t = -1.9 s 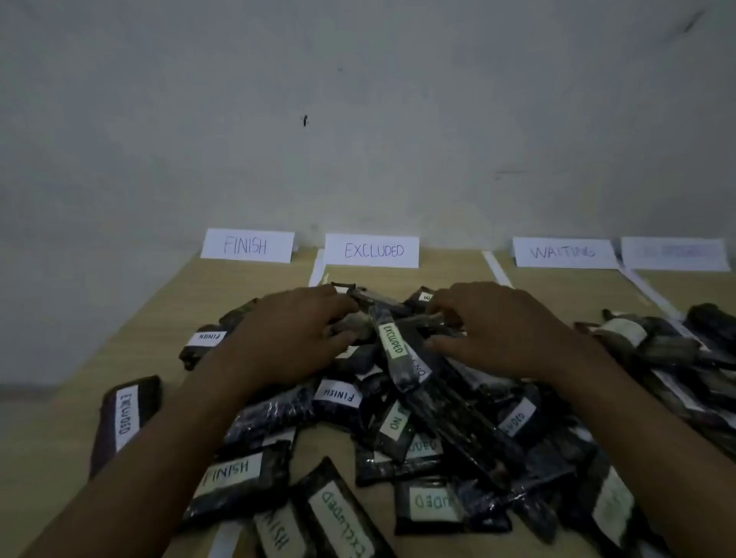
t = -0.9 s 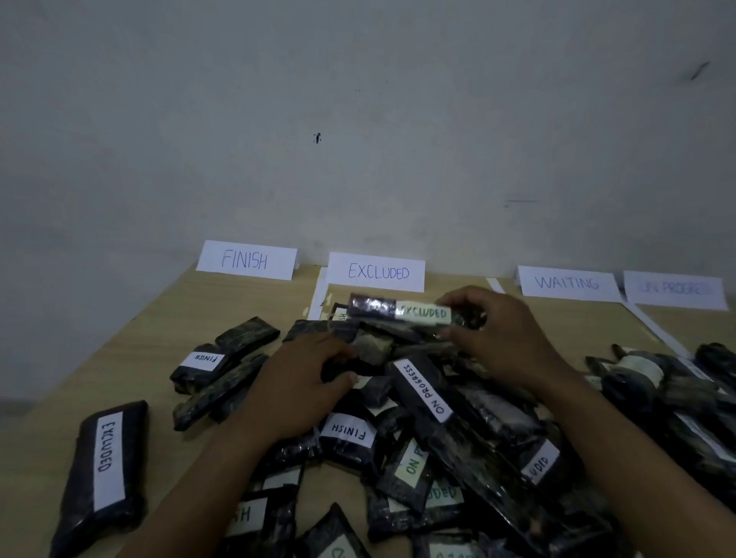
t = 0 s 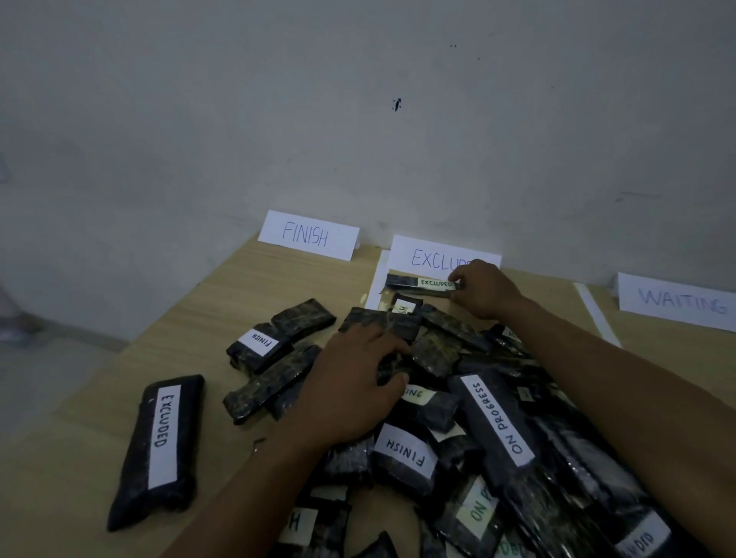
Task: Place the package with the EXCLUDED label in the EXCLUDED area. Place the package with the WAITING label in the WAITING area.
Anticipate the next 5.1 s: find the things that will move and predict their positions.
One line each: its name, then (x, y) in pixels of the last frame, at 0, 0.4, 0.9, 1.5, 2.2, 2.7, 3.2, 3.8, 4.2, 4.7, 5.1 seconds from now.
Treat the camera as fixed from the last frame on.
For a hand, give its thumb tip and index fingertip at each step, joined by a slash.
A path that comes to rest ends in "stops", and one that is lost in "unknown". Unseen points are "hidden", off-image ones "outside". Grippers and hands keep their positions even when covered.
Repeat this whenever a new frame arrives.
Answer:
small black FINISH package: (405, 307) (405, 307) (404, 308) (387, 266) (348, 271) stops
black package with yellow WAITING label: (533, 349) (533, 349) (533, 349) (533, 349) (533, 349) (533, 349) (533, 349) (560, 340) (684, 326) (686, 322) (659, 326)
left hand: (409, 369)/(411, 344) (411, 368)/(414, 343) (410, 367)/(414, 346) (411, 370)/(416, 347) (407, 362)/(409, 346) (408, 364)/(412, 348) (439, 380)/(441, 360) (468, 384)/(465, 369) (546, 346)/(550, 335) (586, 373)/(580, 369) (585, 372)/(581, 370)
right hand: (453, 291)/(450, 278) (459, 286)/(454, 267) (405, 312)/(405, 284) (410, 269)/(413, 256) (364, 269)/(369, 260) (368, 270)/(370, 264) (531, 330)/(526, 311) (560, 348)/(580, 323) (702, 318)/(707, 295) (695, 316)/(710, 319) (678, 319)/(697, 324)

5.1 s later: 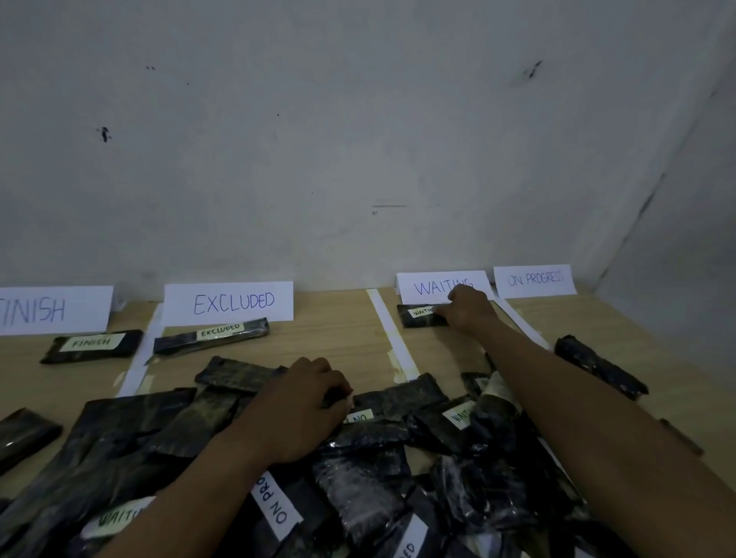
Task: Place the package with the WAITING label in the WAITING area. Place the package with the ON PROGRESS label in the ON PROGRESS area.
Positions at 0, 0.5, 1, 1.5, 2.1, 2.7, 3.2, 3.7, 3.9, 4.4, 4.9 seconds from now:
thick black package with white ON PROGRESS label: (600, 367) (605, 358) (609, 350) (637, 353) (562, 293) (541, 301) stops
flat black package with white ON PROGRESS label: hidden (561, 381) (561, 381) (561, 381) (561, 381) (561, 381) (561, 381) (598, 333) (597, 341) (579, 340) (562, 327)
left hand: (353, 391)/(355, 387) (406, 385)/(411, 379) (531, 403)/(531, 391) (517, 394)/(523, 388) (497, 378)/(503, 374) (491, 372)/(497, 369) (497, 376)/(502, 374) (495, 373)/(500, 371) stops
right hand: (435, 304)/(450, 304) (548, 326)/(547, 320) (611, 360)/(608, 333) (632, 360)/(638, 319) (563, 291)/(584, 279) (552, 290)/(564, 296) (563, 364)/(570, 348) (602, 328)/(608, 313) (602, 330)/(595, 324) (577, 346)/(583, 334) (574, 332)/(566, 319)

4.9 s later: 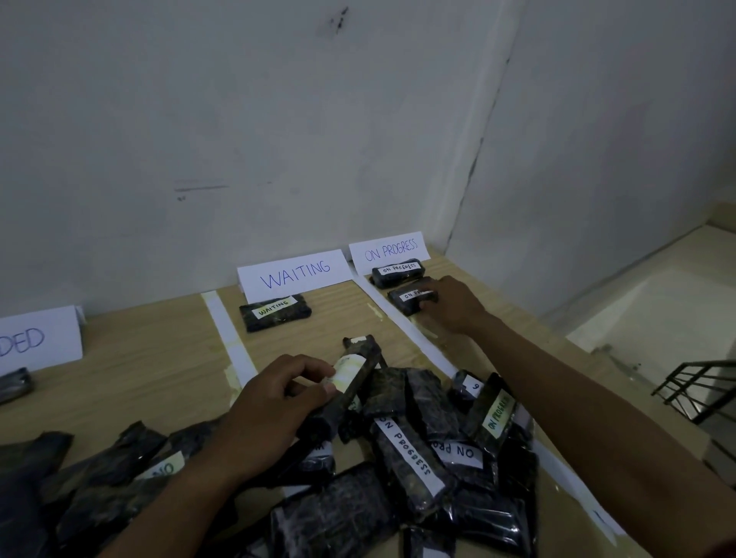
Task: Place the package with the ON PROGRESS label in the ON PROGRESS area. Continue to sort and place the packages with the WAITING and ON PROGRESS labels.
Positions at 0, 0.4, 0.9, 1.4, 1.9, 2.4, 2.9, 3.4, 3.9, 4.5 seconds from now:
thin black package with yellow ON PROGRESS label: (492, 414) (492, 414) (471, 370) (463, 253) (440, 269) (434, 270) (439, 266) stops
glossy black package with white WAITING label: (469, 388) (469, 388) (469, 388) (469, 388) (469, 388) (469, 388) (469, 388) (495, 412) (378, 273) (334, 291)
left hand: (330, 375)/(337, 370) (343, 388)/(349, 378) (341, 384)/(348, 378) (333, 375)/(340, 366) (335, 363)/(345, 354) (333, 364)/(345, 354) (335, 367)/(348, 356) (334, 375)/(343, 366) (325, 373)/(331, 367) (318, 368)/(323, 367)
right hand: (424, 301)/(417, 289) (486, 353)/(492, 334) (492, 347)/(488, 327) (489, 246)/(486, 240) (458, 261)/(451, 260) (442, 273)/(437, 271) (448, 273)/(444, 264) (466, 387)/(455, 333) (399, 270)/(412, 266) (351, 277)/(360, 288)

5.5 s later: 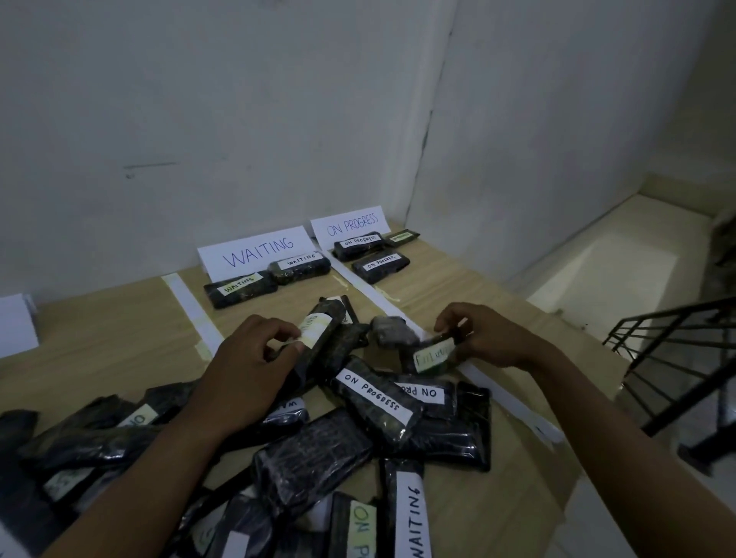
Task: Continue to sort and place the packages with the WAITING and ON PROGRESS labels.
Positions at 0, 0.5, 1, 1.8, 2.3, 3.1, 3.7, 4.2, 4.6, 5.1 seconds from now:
short black package with green-lettered EXCLUDED label: (435, 353) (453, 312) (352, 271) (76, 341) (67, 346) (77, 346) stops
black roll-shaped WAITING package: (311, 337) (311, 337) (311, 337) (311, 337) (311, 337) (297, 343) (300, 301) (303, 279) (263, 304) (267, 301)
left hand: (300, 336)/(304, 335) (297, 336)/(302, 335) (256, 298)/(258, 311) (44, 420)/(46, 422) (47, 416)/(52, 408) (236, 372)/(235, 372) stops
right hand: (454, 358)/(443, 333) (467, 284)/(458, 276) (379, 272)/(369, 256) (101, 323)/(94, 316) (89, 336)/(80, 318) (322, 326)/(293, 300) (329, 321)/(316, 279) (330, 299)/(321, 260) (285, 291)/(268, 277) (316, 294)/(301, 270)

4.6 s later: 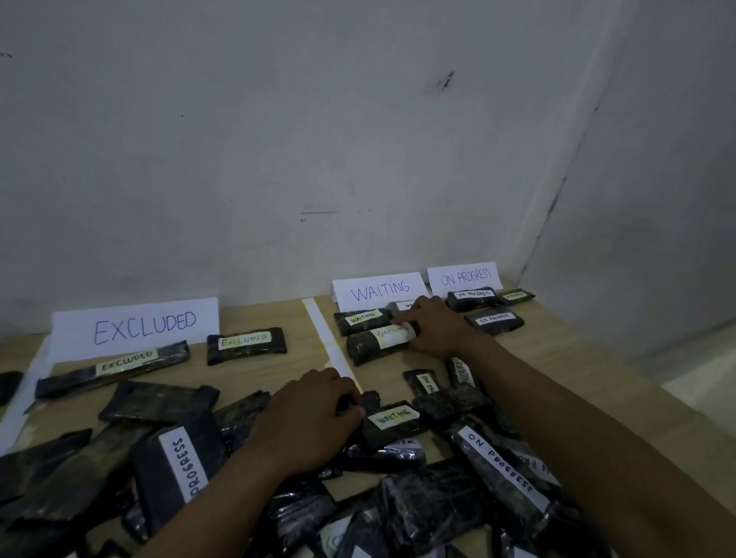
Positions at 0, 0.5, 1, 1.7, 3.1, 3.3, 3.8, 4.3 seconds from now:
long black package with white ON PROGRESS label: (499, 473) (499, 473) (510, 475) (553, 342) (530, 335) stops
plump black package with white WAITING label: (507, 402) (507, 402) (507, 402) (507, 402) (507, 402) (508, 386) (543, 385) (534, 353)
left hand: (368, 395)/(365, 398) (370, 400)/(369, 399) (393, 418)/(399, 416) (421, 397)/(424, 394) stops
right hand: (406, 331)/(391, 315) (438, 340)/(427, 315) (499, 507)/(493, 431) (572, 333)/(576, 323) (484, 372)/(500, 348) (485, 418)/(492, 367) (570, 386)/(547, 370) (554, 343)/(557, 349)

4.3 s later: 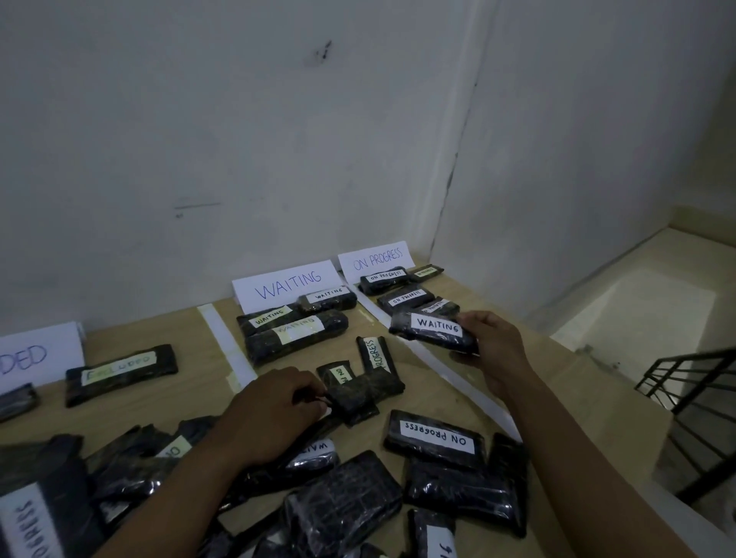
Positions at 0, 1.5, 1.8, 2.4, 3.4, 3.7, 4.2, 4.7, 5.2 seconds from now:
plump black package with white WAITING label: (435, 330) (359, 343) (356, 343) (363, 342) stops
slim black package with yellow WAITING label: (365, 390) (365, 390) (365, 390) (382, 385) (358, 337) (296, 362) (288, 376) (311, 366) (311, 366)
small black package with yellow ON PROGRESS label: (340, 379) (340, 379) (340, 379) (340, 379) (340, 379) (340, 379) (340, 379) (357, 433) (412, 373)
left hand: (329, 397)/(330, 393) (339, 401)/(345, 386) (340, 402)/(344, 387) (339, 403)/(344, 391) (325, 408)/(322, 395) (267, 419)/(263, 415) (264, 423)/(263, 424) (276, 418)/(281, 411) (349, 402)/(354, 392)
right hand: (457, 316)/(459, 322) (372, 316)/(377, 310) (362, 343)/(362, 331) (391, 383)/(384, 380) (366, 323)/(350, 315) (314, 347)/(293, 340) (303, 366)/(293, 364) (380, 397)/(352, 380) (407, 367)/(404, 351)

